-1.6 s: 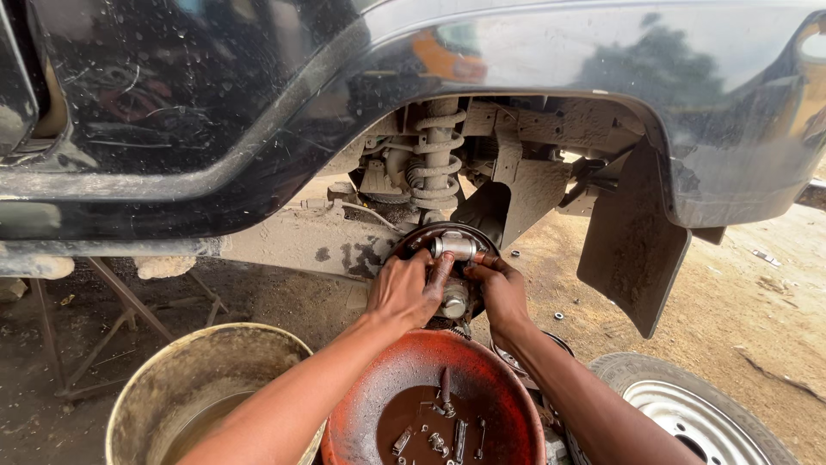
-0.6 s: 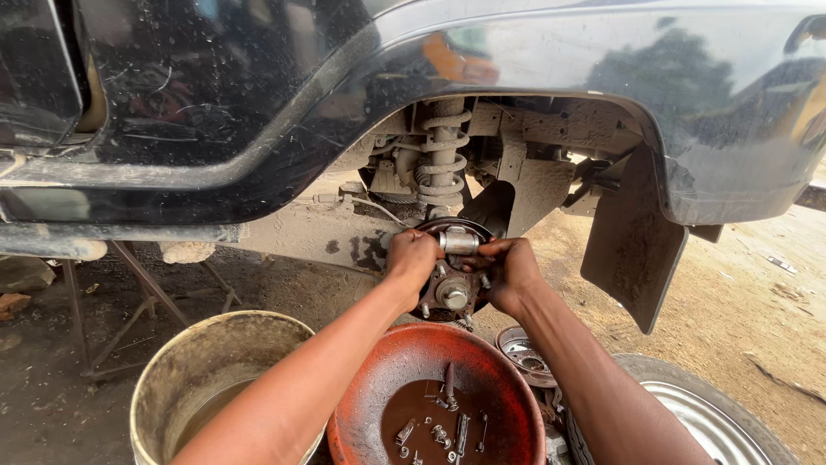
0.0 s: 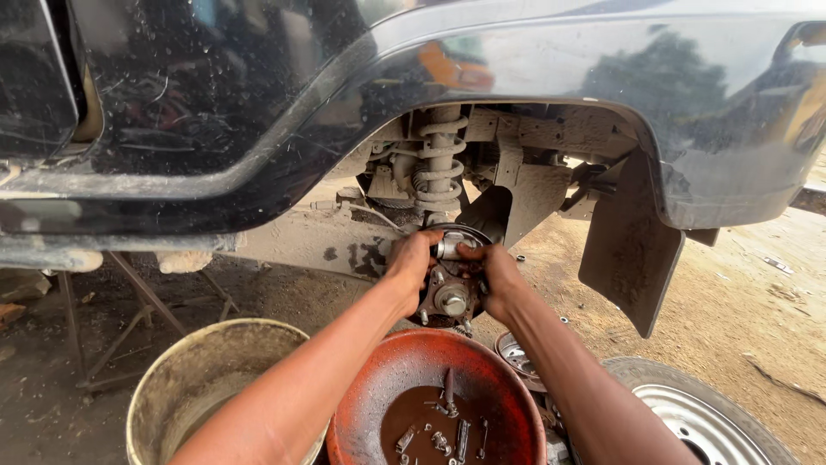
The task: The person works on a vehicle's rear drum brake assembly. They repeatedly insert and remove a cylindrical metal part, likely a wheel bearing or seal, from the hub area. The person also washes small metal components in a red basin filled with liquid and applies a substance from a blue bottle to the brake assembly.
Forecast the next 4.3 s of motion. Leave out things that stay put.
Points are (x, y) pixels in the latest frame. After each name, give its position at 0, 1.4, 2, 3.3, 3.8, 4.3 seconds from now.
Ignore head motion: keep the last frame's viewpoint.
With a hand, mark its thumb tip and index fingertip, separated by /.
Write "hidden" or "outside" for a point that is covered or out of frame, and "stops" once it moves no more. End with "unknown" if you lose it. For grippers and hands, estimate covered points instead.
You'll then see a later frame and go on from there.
left hand: (436, 238)/(442, 239) (413, 228)/(411, 245) (412, 238)/(420, 230) (387, 245)/(394, 241) (389, 250)/(394, 247) (422, 258)/(429, 216)
right hand: (461, 249)/(460, 255) (468, 256)/(465, 255) (458, 221)/(451, 213) (428, 276)/(444, 248) (432, 286)/(430, 265) (455, 240)/(451, 222)

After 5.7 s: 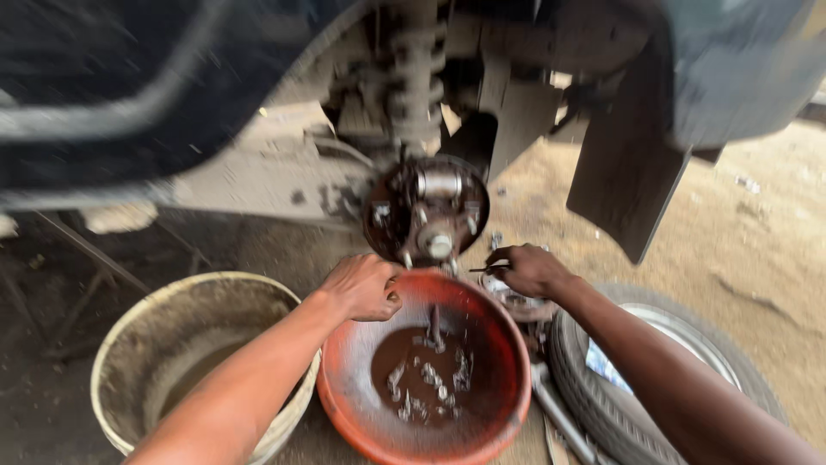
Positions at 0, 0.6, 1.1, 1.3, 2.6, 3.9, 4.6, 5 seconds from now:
thin metal hand tool: (492, 269) (483, 151) hidden hidden (467, 142) (459, 143) (423, 135) (406, 136)
left hand: (383, 298)/(390, 283) (365, 235)/(412, 143) (346, 243)/(351, 196) (364, 231)/(381, 145) (384, 213)/(423, 136) (361, 173)/(375, 161) (364, 181)/(379, 170) (357, 192)/(369, 181)
right hand: (493, 272)/(489, 268) (475, 163)/(477, 150) (380, 194)/(378, 192) (431, 141)/(428, 134) (472, 146)/(471, 138) (458, 153)/(464, 143) (440, 139)/(432, 130) (421, 140)/(414, 136)

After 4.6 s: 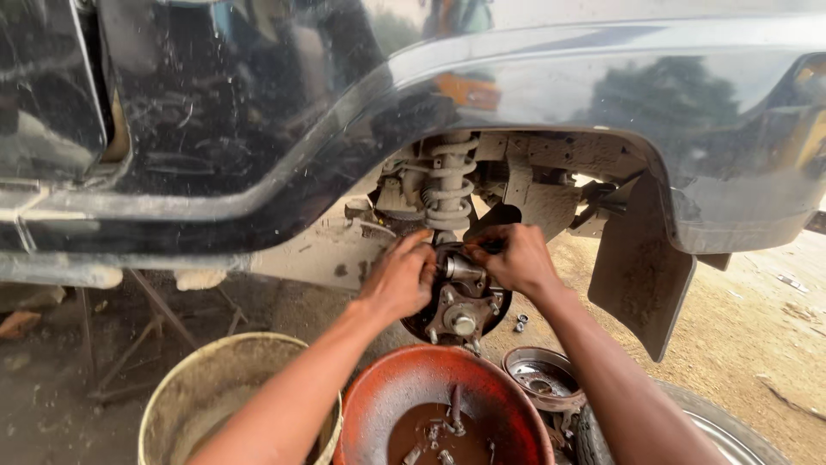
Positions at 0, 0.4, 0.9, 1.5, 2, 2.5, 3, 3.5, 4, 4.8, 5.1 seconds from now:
thin metal hand tool: (465, 245) (452, 246) (481, 247) (520, 248) (497, 252) (519, 264) (522, 280) (519, 289) (523, 290) (517, 274) (513, 272)
left hand: (415, 278)/(427, 270) (408, 286)/(419, 278) (392, 288)/(402, 283) (436, 254)/(442, 252) (441, 275)/(451, 266) (480, 281)/(488, 247) (488, 300)/(495, 260) (490, 299)/(485, 275) (497, 295)/(491, 264) (494, 292)/(484, 258) (489, 289)/(485, 255)
right hand: (479, 251)/(472, 242) (463, 251)/(458, 246) (447, 251)/(444, 249) (526, 248)/(527, 248) (495, 255)/(495, 248) (515, 263)/(514, 255) (519, 284)/(525, 281) (516, 293)/(518, 292) (523, 293)/(524, 290) (514, 278)/(518, 278) (517, 269)/(512, 277)

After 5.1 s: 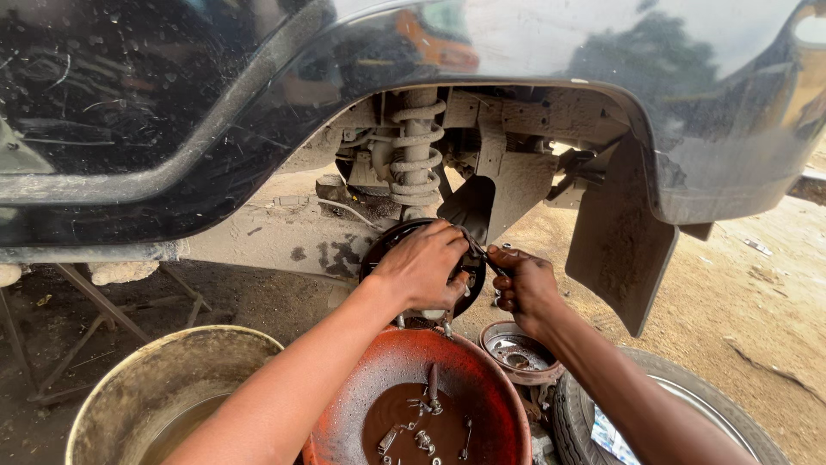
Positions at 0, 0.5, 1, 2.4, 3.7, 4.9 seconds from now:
thin metal hand tool: (488, 258) (478, 249) (478, 250) (482, 247) (449, 243) hidden
left hand: (462, 279)/(458, 241) (451, 267)/(453, 244) (446, 257)/(449, 230) (449, 256)/(460, 242) (405, 251)/(408, 246) (355, 299)/(355, 286)
right hand: (493, 255)/(488, 263) (487, 253)/(482, 255) (476, 249)/(481, 244) (478, 247)/(481, 245) (448, 251)/(455, 245) (381, 275)/(390, 263)

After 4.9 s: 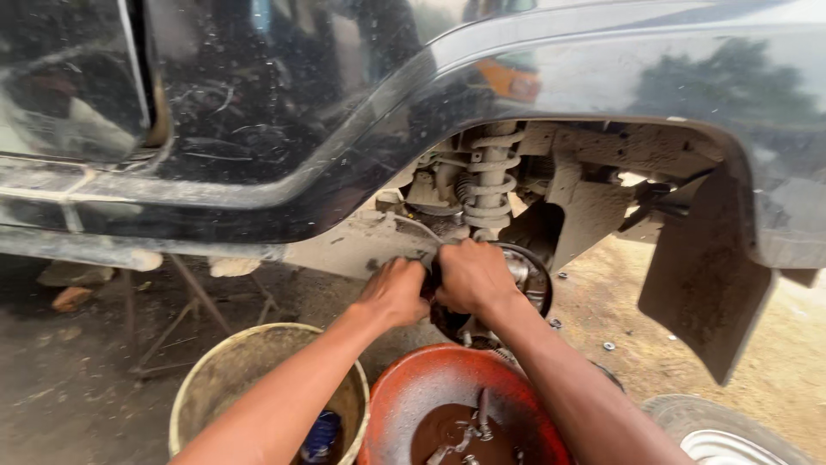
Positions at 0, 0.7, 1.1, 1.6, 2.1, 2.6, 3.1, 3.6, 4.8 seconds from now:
left hand: (419, 304)/(418, 291) (418, 295)/(421, 302) (415, 279)/(428, 276) (410, 292)/(420, 290) (422, 301)/(432, 290) (413, 297)/(416, 295) (419, 290)/(427, 282) (417, 303)/(420, 291) (416, 295)/(426, 293)
right hand: (447, 283)/(455, 272) (433, 308)/(437, 293) (467, 287)/(472, 282) (488, 270)/(482, 265) (482, 280)/(481, 280) (480, 276)/(466, 260) (465, 256)/(466, 249) (473, 275)/(481, 279) (468, 264)/(481, 268)

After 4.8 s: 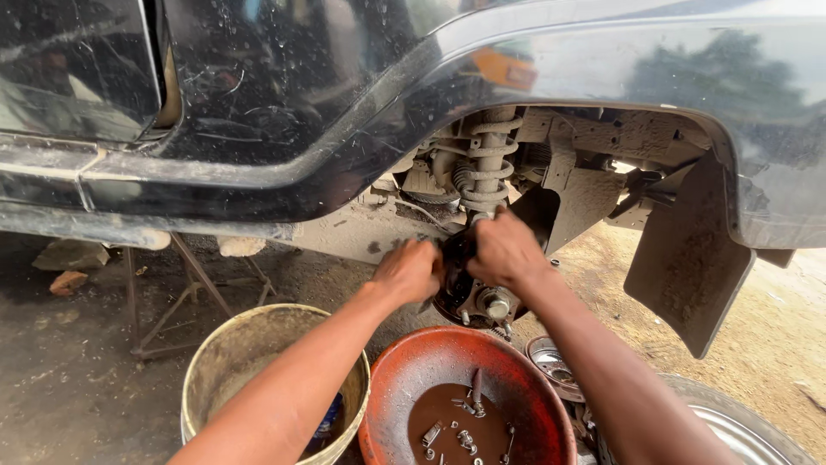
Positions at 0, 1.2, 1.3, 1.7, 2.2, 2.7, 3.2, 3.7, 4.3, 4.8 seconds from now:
left hand: (425, 283)/(434, 281) (419, 253)/(408, 250) (421, 251)/(414, 250) (427, 254)/(432, 248) (435, 276)/(443, 262) (423, 278)/(434, 270) (445, 283)/(453, 267) (448, 284)/(454, 268) (434, 262)/(442, 244) (460, 262)/(480, 233)
right hand: (477, 252)/(489, 256) (487, 252)/(468, 234) (486, 260)/(471, 243) (481, 263)/(486, 258) (520, 238)/(511, 227) (522, 243)/(521, 224) (533, 242)/(528, 229) (533, 245)/(529, 234) (530, 244)/(535, 235) (537, 246)/(543, 236)

